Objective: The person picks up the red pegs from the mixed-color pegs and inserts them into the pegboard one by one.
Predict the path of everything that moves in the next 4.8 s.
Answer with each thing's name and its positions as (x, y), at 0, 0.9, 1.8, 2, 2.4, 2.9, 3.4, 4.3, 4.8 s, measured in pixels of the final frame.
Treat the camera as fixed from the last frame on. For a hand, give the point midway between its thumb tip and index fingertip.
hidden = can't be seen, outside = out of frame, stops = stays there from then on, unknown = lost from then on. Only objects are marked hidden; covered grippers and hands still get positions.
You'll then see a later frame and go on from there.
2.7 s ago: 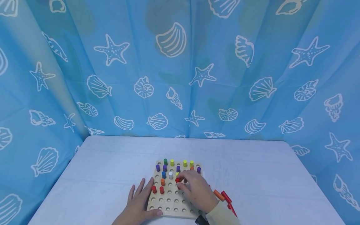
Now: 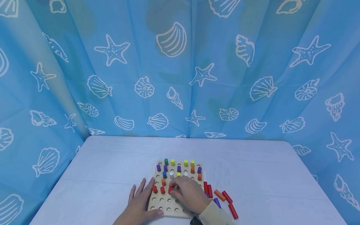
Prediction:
right hand: (173, 187) (173, 186) (183, 178) (187, 177) (195, 176) (206, 177) (213, 179) (223, 183) (223, 187)

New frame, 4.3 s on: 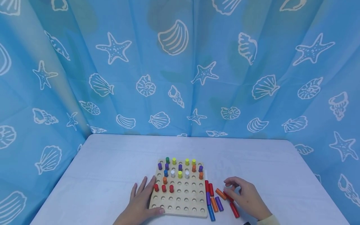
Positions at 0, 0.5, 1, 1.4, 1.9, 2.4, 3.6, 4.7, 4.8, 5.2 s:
red wooden peg: (228, 196) (228, 196) (229, 196) (228, 196) (228, 195) (229, 193) (230, 186) (220, 185) (219, 185) (213, 185)
right hand: (224, 182) (224, 186) (225, 189) (225, 189) (225, 189) (226, 187) (227, 180) (219, 180) (218, 180) (212, 179)

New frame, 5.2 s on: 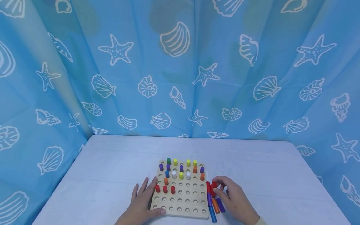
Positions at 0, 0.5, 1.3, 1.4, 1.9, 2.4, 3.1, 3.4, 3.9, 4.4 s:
red wooden peg: (214, 186) (209, 187) (201, 187) (200, 187) (195, 186) (190, 187) (186, 187) (185, 188) (183, 189) (182, 189)
right hand: (213, 180) (208, 182) (201, 181) (200, 181) (195, 181) (191, 182) (187, 184) (186, 185) (184, 186) (183, 187)

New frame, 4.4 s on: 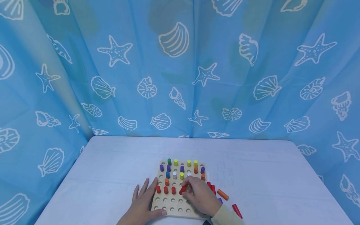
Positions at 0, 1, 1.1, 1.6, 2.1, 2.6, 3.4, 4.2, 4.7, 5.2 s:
right hand: (184, 187) (182, 189) (182, 189) (183, 188) (185, 187) (191, 185) (202, 180) (209, 175) (211, 175) (213, 177)

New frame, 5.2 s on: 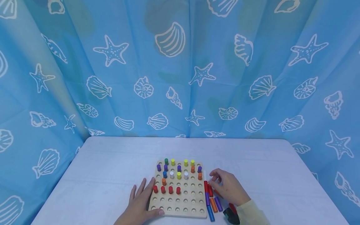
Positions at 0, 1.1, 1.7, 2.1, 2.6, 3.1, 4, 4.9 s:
red wooden peg: (210, 191) (210, 189) (210, 187) (210, 187) (211, 184) (210, 183) (207, 181) (202, 184)
right hand: (210, 176) (209, 185) (209, 185) (210, 183) (210, 181) (210, 179) (208, 177) (202, 179)

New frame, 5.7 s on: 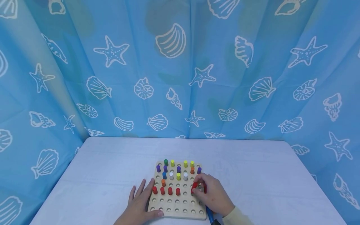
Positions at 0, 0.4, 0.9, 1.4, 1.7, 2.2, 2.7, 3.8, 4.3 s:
red wooden peg: (195, 186) (192, 187) (189, 189) (187, 190) stops
right hand: (195, 182) (193, 183) (190, 184) (188, 187) (187, 188) (186, 189) (186, 189) (191, 184) (197, 178)

